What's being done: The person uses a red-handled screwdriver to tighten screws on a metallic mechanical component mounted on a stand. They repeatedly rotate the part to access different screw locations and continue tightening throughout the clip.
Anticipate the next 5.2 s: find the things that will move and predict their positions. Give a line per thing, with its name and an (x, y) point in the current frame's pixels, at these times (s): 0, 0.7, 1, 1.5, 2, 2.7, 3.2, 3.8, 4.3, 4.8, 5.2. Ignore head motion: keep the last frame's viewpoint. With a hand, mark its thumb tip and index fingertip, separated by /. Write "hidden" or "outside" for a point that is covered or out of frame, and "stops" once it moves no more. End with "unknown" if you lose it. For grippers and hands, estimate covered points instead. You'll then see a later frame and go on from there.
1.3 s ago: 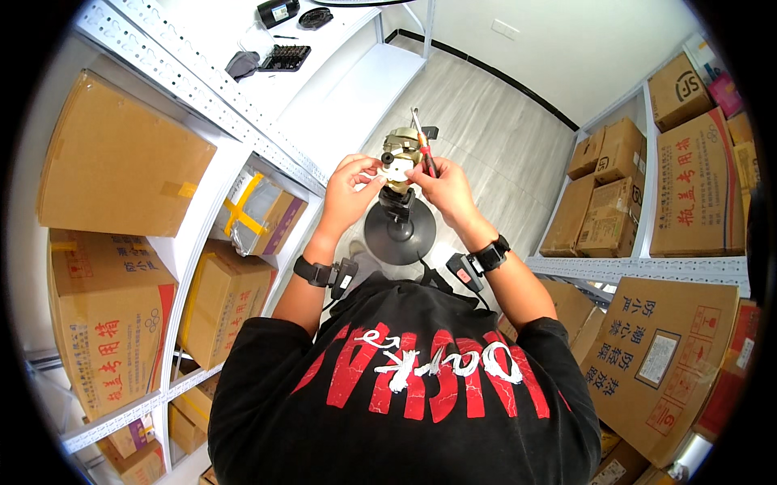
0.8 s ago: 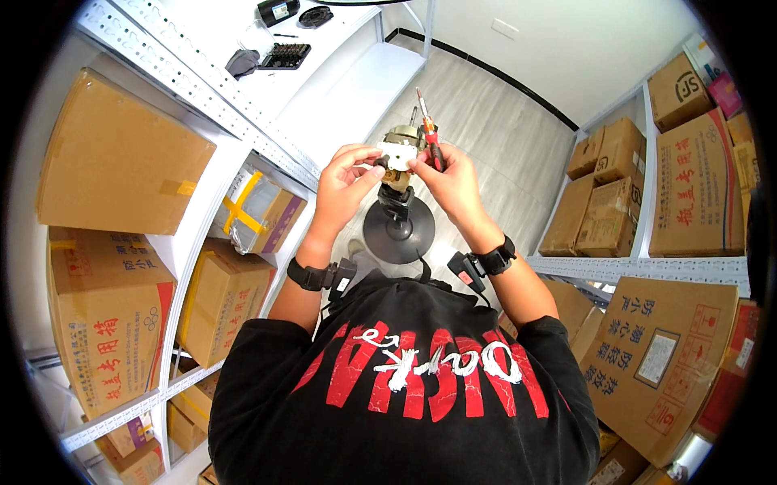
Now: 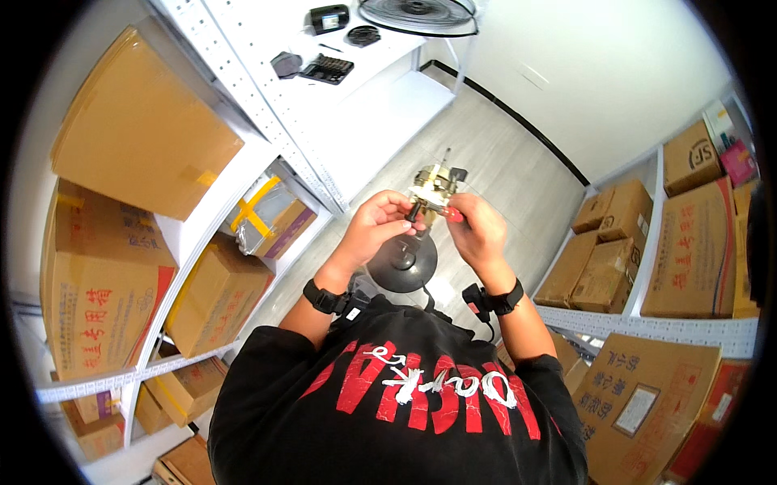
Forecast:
red-handled screwdriver: (447, 212) (448, 198) (499, 182) (542, 197) (533, 190) (533, 207) (485, 226) (447, 208) (448, 204) (446, 203) (468, 206)
white gearbox cover with black knob: (424, 200) (326, 171) (269, 158) (293, 138) (251, 153) stops
left hand: (406, 223)/(411, 206) (328, 186)/(329, 180) (271, 171)/(271, 167) (292, 150)/(292, 148) (245, 162)/(243, 158) (245, 170)/(237, 163) (384, 203)/(390, 196) (398, 204)/(405, 202) (404, 208)/(407, 205) (405, 209)/(407, 206) (400, 204)/(404, 197)
right hand: (449, 214)/(452, 204) (440, 198)/(441, 187) (486, 191)/(489, 186) (525, 207)/(528, 206) (517, 195)/(521, 193) (515, 210)/(522, 206) (471, 234)/(475, 243) (440, 221)/(437, 219) (432, 219)/(437, 223) (432, 220)/(437, 225) (457, 217)/(453, 220)

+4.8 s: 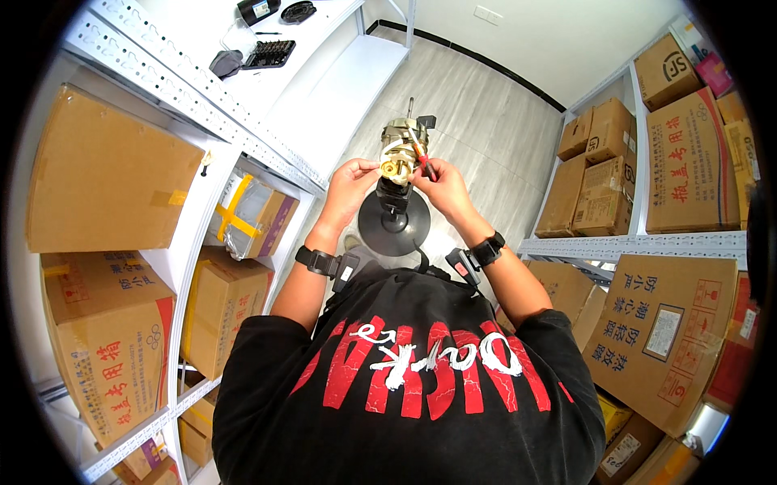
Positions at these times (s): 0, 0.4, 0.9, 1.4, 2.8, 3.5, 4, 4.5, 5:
red-handled screwdriver: (420, 154) (444, 151) (427, 159) (442, 162) (455, 236) (457, 211) (434, 216) (427, 212) (425, 210)
left hand: (378, 170)/(380, 167) (372, 166)/(375, 158) (373, 174)/(376, 160) (369, 180)/(370, 161) (362, 207)/(354, 193) (408, 175)/(386, 118) (404, 167)/(398, 131) (405, 170)/(397, 131) (408, 172)/(391, 121)
right hand: (409, 175)/(416, 179) (435, 165)/(432, 169) (421, 174)/(418, 171) (436, 180)/(430, 174) (456, 257)/(465, 247) (456, 223)/(470, 219) (422, 230)/(434, 229) (421, 224)/(428, 223) (421, 216)/(432, 215)

